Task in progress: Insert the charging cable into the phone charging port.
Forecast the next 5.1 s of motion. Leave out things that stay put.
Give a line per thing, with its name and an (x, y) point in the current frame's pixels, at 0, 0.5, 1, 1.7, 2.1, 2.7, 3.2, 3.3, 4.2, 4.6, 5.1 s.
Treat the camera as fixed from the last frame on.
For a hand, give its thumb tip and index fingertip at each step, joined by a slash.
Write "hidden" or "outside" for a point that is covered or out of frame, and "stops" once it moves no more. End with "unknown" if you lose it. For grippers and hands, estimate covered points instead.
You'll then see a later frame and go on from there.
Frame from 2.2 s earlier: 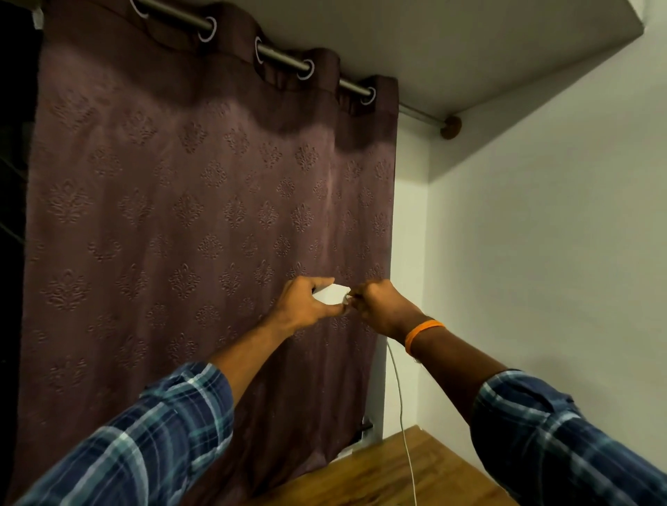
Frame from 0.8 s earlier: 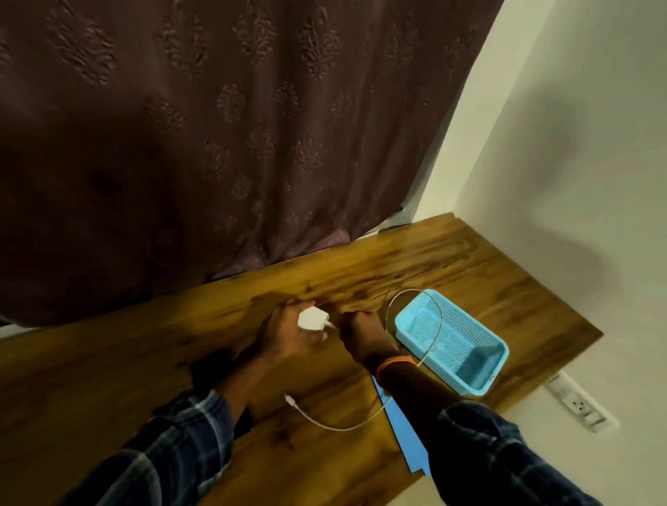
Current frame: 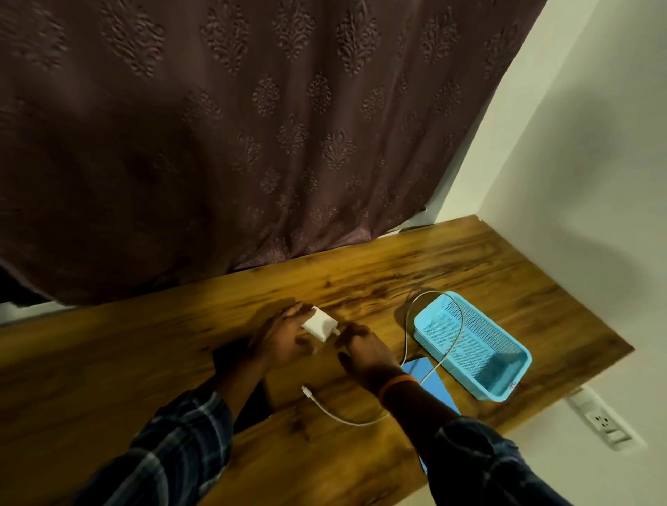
white charging cable: (461, 323) (457, 308) (447, 311) (529, 346) (539, 343) (544, 362) (545, 367) (549, 370) (529, 353) (531, 356) (525, 353)
black smartphone: (242, 388) (245, 384) (250, 319) (343, 47) (345, 48) (339, 42) (341, 50) (344, 53) (336, 74) (341, 65) (342, 67)
left hand: (320, 346)/(312, 306) (254, 375)/(227, 337) (246, 284)/(239, 278) outside outside outside outside outside outside outside outside
right hand: (341, 353)/(338, 339) (303, 393)/(309, 386) (322, 337)/(323, 331) (421, 100)/(415, 93) (440, 92)/(434, 80) (454, 81)/(436, 81) (451, 94)/(445, 87) (462, 84)/(449, 80) (427, 135)/(415, 135) (409, 147)/(412, 140) (413, 167)/(406, 162)

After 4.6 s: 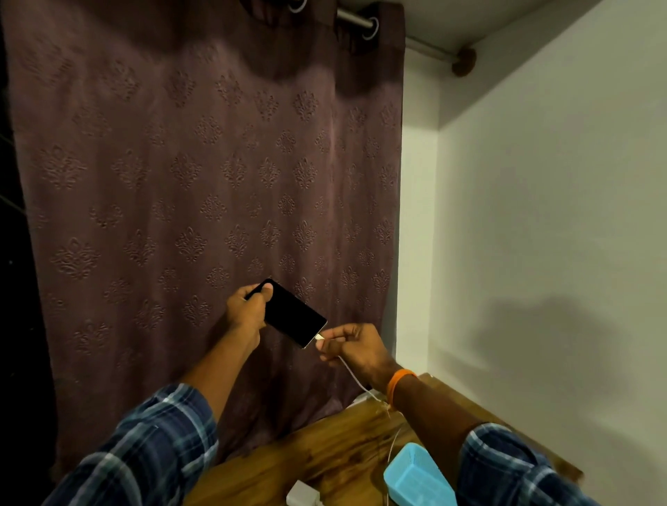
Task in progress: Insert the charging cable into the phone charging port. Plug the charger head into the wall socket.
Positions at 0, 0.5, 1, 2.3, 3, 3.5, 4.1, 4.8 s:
white charger head: (303, 495) (303, 495) (303, 495) (306, 469) (487, 278) outside outside outside
white charging cable: (394, 438) (393, 439) (354, 408) (405, 453) (421, 460) outside outside outside
black smartphone: (291, 314) (291, 315) (285, 337) outside (334, 312) (505, 294) (547, 392) (518, 446)
left hand: (270, 286)/(265, 287) (273, 284)/(269, 282) (267, 310)/(263, 309) (250, 479)/(245, 481) (318, 283)/(312, 283) (479, 263)/(474, 260) (527, 365)/(521, 364) (501, 420)/(491, 425)
right hand: (317, 346)/(319, 342) (322, 353)/(319, 351) (313, 374)/(317, 369) (302, 486)/(309, 461) (477, 296)/(494, 279) outside outside outside

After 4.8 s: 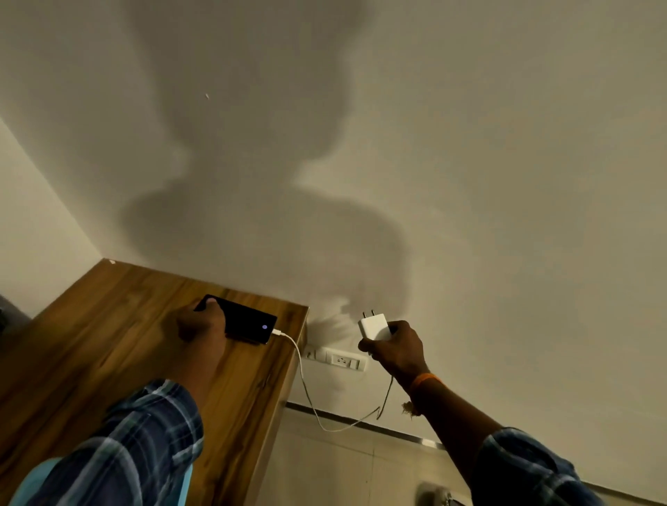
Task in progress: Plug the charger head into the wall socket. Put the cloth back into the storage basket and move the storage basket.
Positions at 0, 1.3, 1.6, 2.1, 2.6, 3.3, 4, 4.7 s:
white charger head: (374, 329) (370, 300) (364, 356) (344, 388) (339, 375) stops
white charging cable: (328, 430) (357, 435) (339, 444) (304, 375) (302, 375) (303, 374) (302, 367) (302, 367)
left hand: (214, 300)/(206, 309) (371, 300)/(369, 301) (362, 348)/(356, 348) (338, 387)/(333, 384) (333, 373)/(331, 369) (336, 363)/(331, 362) (330, 367)/(330, 366) (229, 207)/(231, 227)
right hand: (358, 345)/(378, 333) (355, 316)/(377, 301) (373, 359)/(366, 360) (352, 397)/(348, 391) (346, 383)/(346, 380) (349, 373)/(347, 366) (354, 375)/(348, 369) (352, 210)/(343, 204)

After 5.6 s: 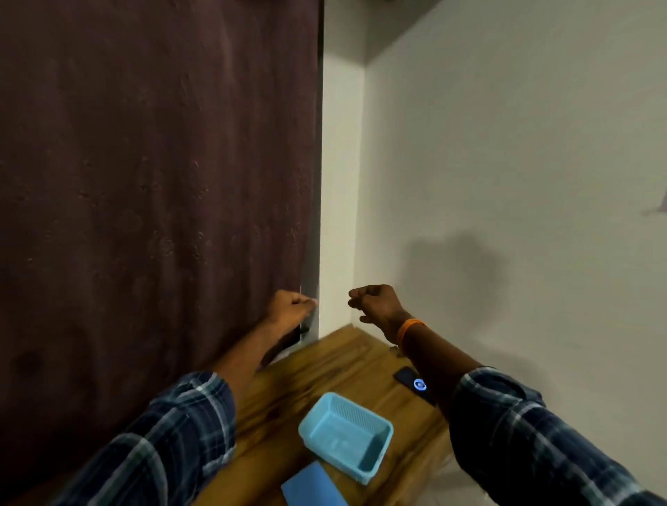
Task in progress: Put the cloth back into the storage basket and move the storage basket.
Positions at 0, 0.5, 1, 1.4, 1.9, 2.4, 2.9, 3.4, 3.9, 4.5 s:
blue cloth: (313, 488) (313, 488) outside (307, 474) (341, 396) (338, 436) (340, 443) (351, 417) (381, 334) (377, 331)
light blue plastic basket: (346, 436) (346, 436) (346, 436) (346, 436) (346, 436) (346, 436) (344, 452) (353, 424) (379, 338) (378, 340)
left hand: (316, 305)/(314, 308) (319, 474)/(316, 475) (318, 474)/(332, 468) (302, 458)/(311, 450) (329, 374)/(339, 375) (322, 409)/(334, 405) (313, 411)/(306, 410) (322, 395)/(314, 399) (342, 320)/(345, 328) (351, 314)/(353, 317)
right hand: (358, 301)/(352, 298) (340, 492)/(346, 494) (344, 505)/(339, 476) (344, 474)/(347, 470) (382, 396)/(375, 390) (372, 419)/(370, 420) (383, 435)/(396, 437) (393, 429)/(394, 435) (426, 338)/(427, 345) (404, 338)/(404, 339)

